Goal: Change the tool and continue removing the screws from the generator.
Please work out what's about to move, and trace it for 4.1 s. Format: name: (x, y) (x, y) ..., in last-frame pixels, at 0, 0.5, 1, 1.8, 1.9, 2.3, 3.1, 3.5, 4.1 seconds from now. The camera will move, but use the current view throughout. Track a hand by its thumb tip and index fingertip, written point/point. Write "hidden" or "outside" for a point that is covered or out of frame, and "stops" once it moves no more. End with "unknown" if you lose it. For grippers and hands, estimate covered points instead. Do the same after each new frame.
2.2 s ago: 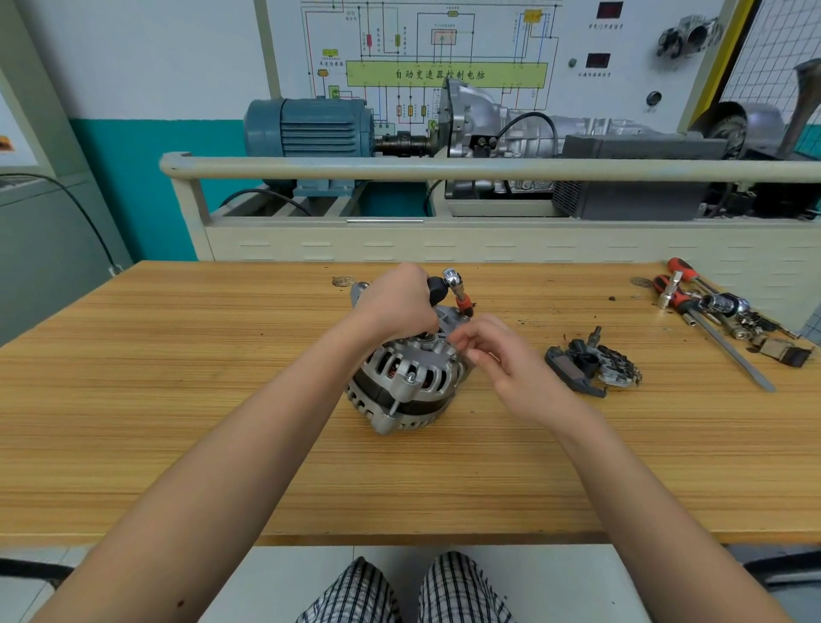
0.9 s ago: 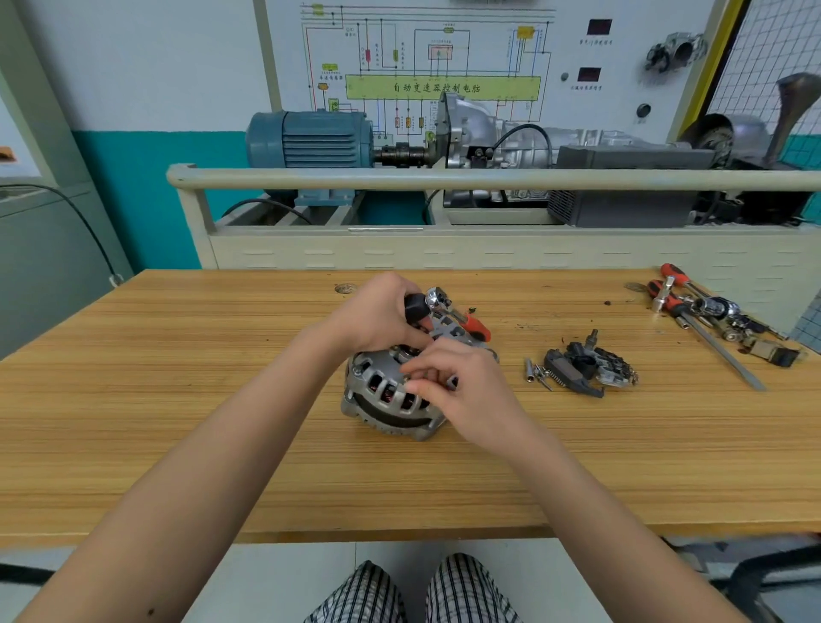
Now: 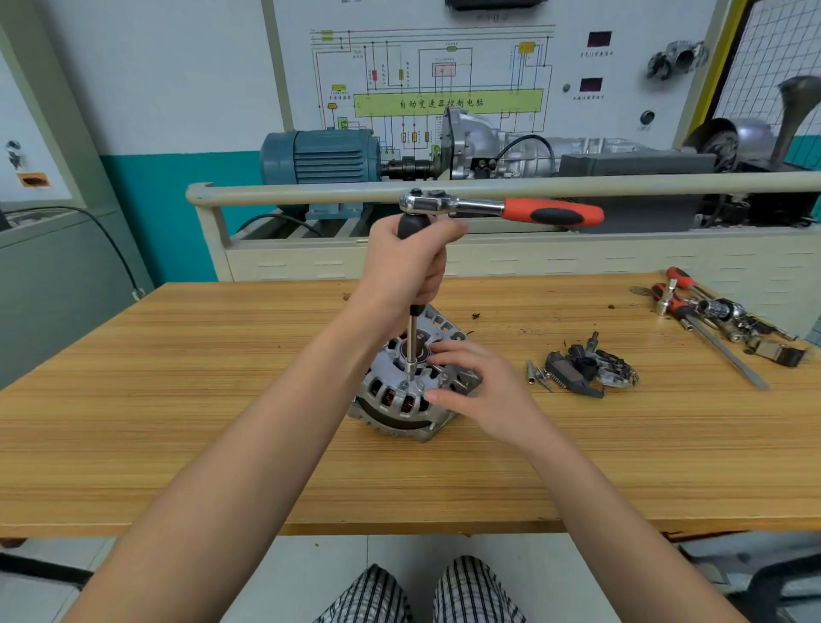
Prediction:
red-handled ratchet with black-grip extension: (423, 206) (441, 216) (486, 274) (501, 264) (492, 260) (484, 257) (467, 248) (439, 250) (375, 285)
short screwdriver bit socket: (410, 369) (408, 373) (401, 390) hidden hidden hidden hidden (393, 397) hidden
left hand: (460, 231)/(429, 256) (470, 242)/(439, 268) (511, 301)/(490, 320) (514, 278)/(493, 314) (508, 274)/(488, 302) (507, 268)/(485, 297) (479, 277)/(458, 295) (485, 300)/(449, 320) (413, 303)/(391, 323)
right hand: (421, 390)/(422, 354) (422, 387)/(421, 353) (413, 393)/(414, 357) (422, 386)/(421, 358) (421, 386)/(422, 356) (661, 257)/(610, 246) (590, 235)/(606, 294) (477, 185)/(516, 217) (514, 277)/(514, 357)

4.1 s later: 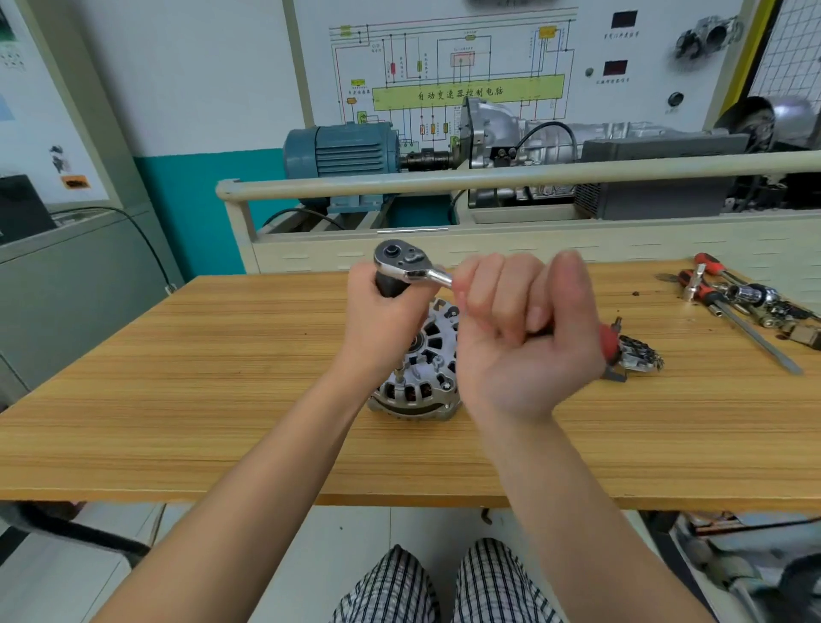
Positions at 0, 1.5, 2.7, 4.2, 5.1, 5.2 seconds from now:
red-handled ratchet with black-grip extension: (402, 261) (350, 237) (371, 241) (361, 236) (321, 206) (334, 234)
short screwdriver bit socket: hidden (375, 374) (384, 373) (383, 374) (319, 353) (309, 371)
left hand: (437, 281)/(416, 299) (401, 261)/(370, 285) (423, 279)/(396, 298) (415, 263)/(393, 279) (360, 229)/(339, 248) (372, 257)/(354, 268)
right hand: (535, 247)/(535, 324) (460, 176)/(472, 242) (480, 161)/(497, 223) (447, 210)/(464, 287) (390, 389)/(398, 376) (394, 390)/(404, 373)

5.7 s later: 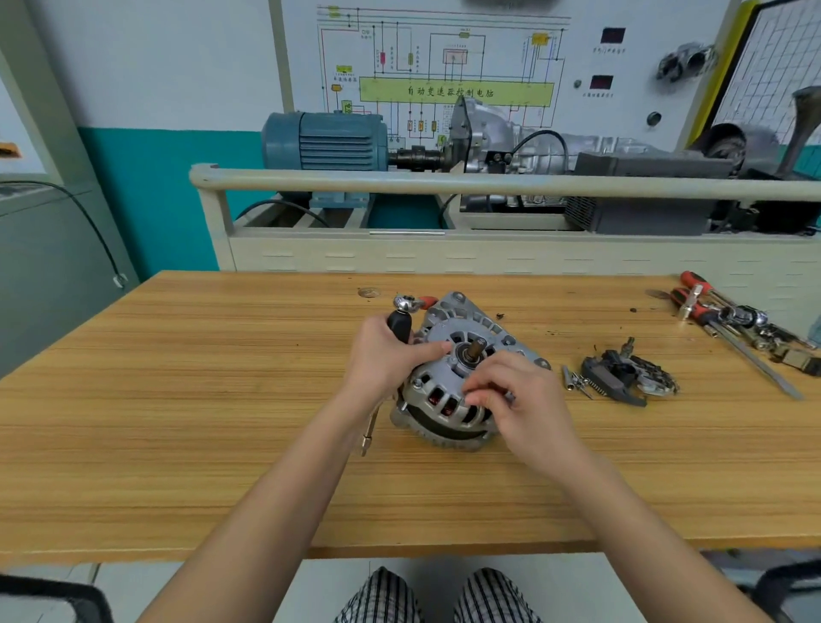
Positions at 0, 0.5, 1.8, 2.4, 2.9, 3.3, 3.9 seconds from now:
red-handled ratchet with black-grip extension: (404, 306) (406, 304) (403, 294) (550, 208) (569, 224) (574, 231) (580, 249)
silver alternator: (462, 372) (455, 370) (458, 376) (479, 379) stops
short screwdriver bit socket: (366, 444) (365, 438) (363, 446) (470, 375) (490, 385) (488, 391) (488, 405)
left hand: (454, 344)/(411, 349) (453, 341)/(412, 343) (449, 331)/(408, 337) (571, 244)/(551, 266) (583, 263)/(568, 283) (587, 271)/(562, 285) (598, 301)/(555, 313)
right hand: (468, 392)/(463, 393) (476, 383)/(466, 386) (468, 407)/(465, 384) (617, 212)/(565, 210) (606, 253)/(577, 238) (714, 227)/(635, 213) (782, 244)/(743, 303)

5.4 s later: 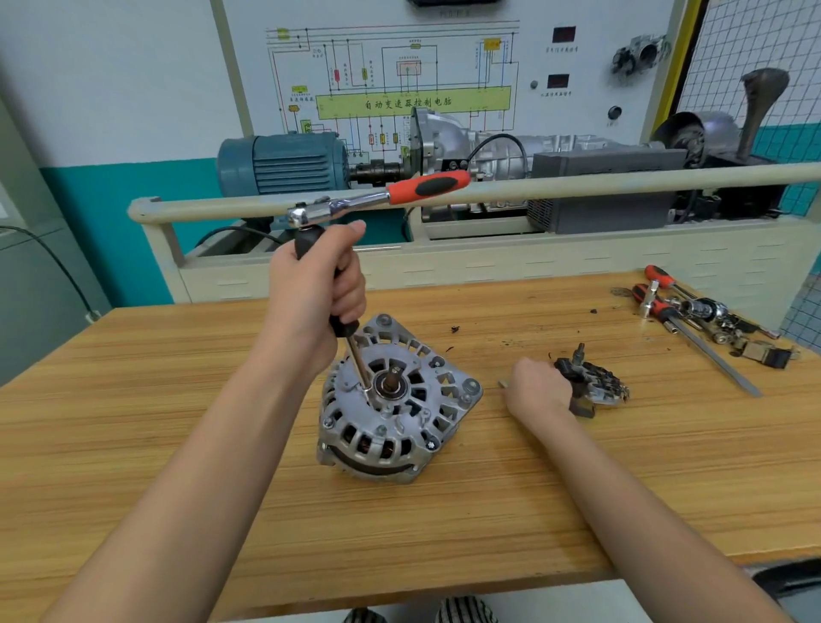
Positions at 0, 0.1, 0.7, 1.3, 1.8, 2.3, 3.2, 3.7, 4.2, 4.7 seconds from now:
red-handled ratchet with black-grip extension: (312, 214) (295, 215) (226, 216) (228, 228) (307, 252) (304, 251) (301, 251) (177, 267) (315, 268) (417, 261)
long chrome socket: hidden hidden (442, 335) (430, 362) (451, 374) (465, 361) (474, 361) (611, 359) (524, 386) (530, 401)
left hand: (362, 229)/(333, 268) (344, 229)/(319, 267) (291, 207)/(273, 257) (280, 208)/(261, 259) (345, 242)/(326, 270) (348, 243)/(330, 268) (348, 243)/(327, 272) (275, 239)/(257, 256) (352, 264)/(336, 293) (439, 274)/(432, 293)
right hand: (513, 384)/(519, 385) (509, 380)/(514, 386) (413, 292)/(431, 331) (388, 344)/(400, 392) (420, 343)/(447, 382) (425, 335)/(436, 376) (429, 337)/(440, 381) (552, 311)/(559, 361) (504, 378)/(497, 365) (524, 399)/(523, 381)

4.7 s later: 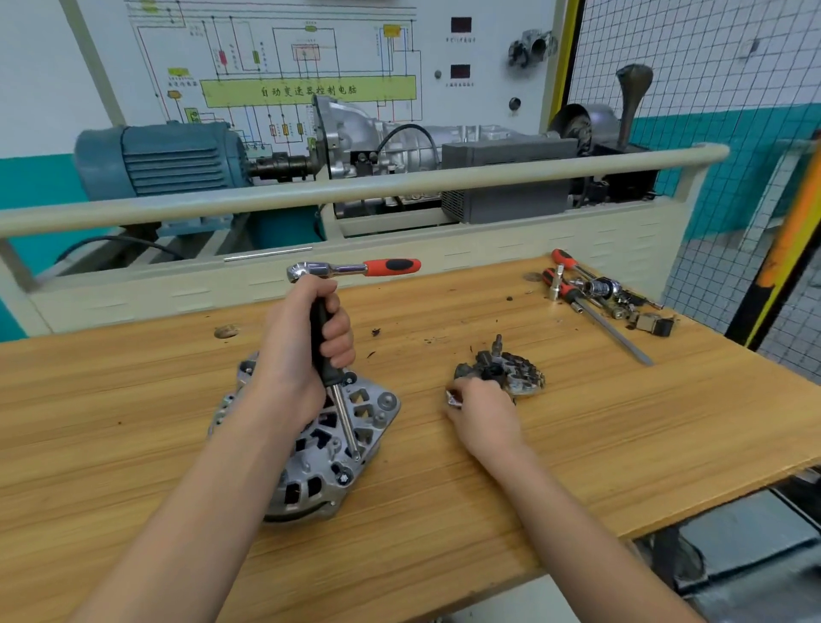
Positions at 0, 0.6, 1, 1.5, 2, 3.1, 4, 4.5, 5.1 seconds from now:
red-handled ratchet with black-grip extension: (307, 272) (182, 284) outside outside outside (59, 240) outside outside outside
long chrome socket: (454, 401) (410, 370) (260, 385) (248, 400) (253, 397) (146, 501) (188, 424) (209, 398) (218, 395)
left hand: (336, 284)/(327, 308) (244, 263)/(221, 311) (23, 285)/outside (4, 275)/outside (28, 265)/outside (161, 268)/(75, 340) (71, 206)/outside (35, 251)/outside (60, 246)/(2, 300)
right hand: (449, 400)/(447, 381) (416, 313)/(383, 357) (266, 358)/(250, 383) (244, 376)/(221, 404) (250, 389)/(216, 405) (242, 429)/(227, 418) (249, 428)/(226, 427) (161, 415)/(156, 413) (176, 400)/(199, 440)

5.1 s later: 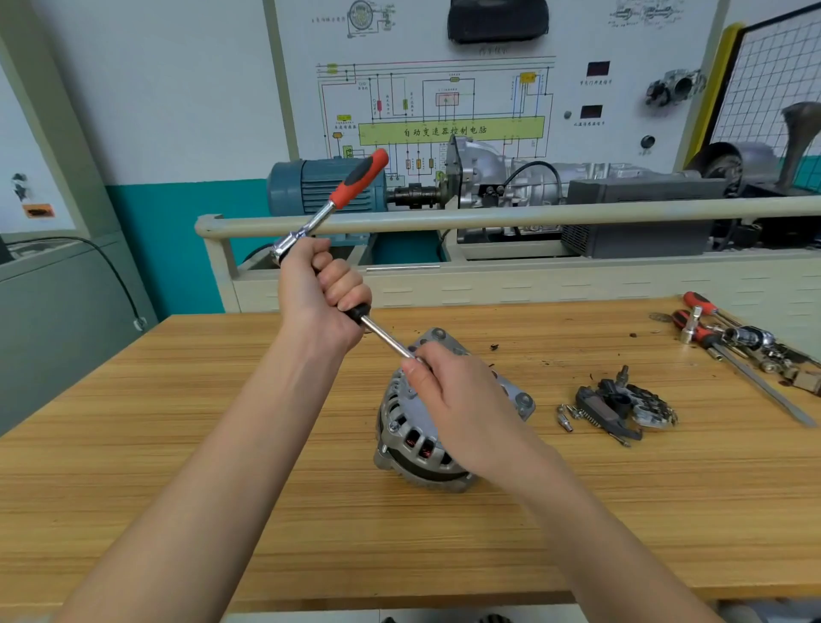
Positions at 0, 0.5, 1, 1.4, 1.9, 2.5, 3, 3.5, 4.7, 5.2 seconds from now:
red-handled ratchet with black-grip extension: (287, 248) (218, 217) (248, 231) (268, 249) (305, 255) (408, 257) (452, 266) (450, 271) (446, 274) (439, 273)
long chrome socket: (431, 356) (445, 353) (447, 350) (467, 357) (490, 366) (564, 398) (603, 431) (589, 431) (587, 428) hidden
left hand: (334, 243)/(312, 273) (277, 218)/(252, 243) (305, 222)/(287, 249) (323, 236)/(305, 262) (355, 249)/(339, 274) (432, 249)/(438, 273) (476, 268)/(480, 278) (476, 274)/(479, 280) (474, 277)/(475, 282) (469, 275)/(465, 278)
right hand: (398, 356)/(409, 387) (429, 306)/(403, 327) (464, 345)/(444, 344) (464, 361)/(460, 346) (481, 375)/(480, 357) (552, 386)/(555, 366) (591, 428)/(591, 416) (582, 431)/(590, 414) (589, 429)/(597, 420) (548, 414)/(563, 415)

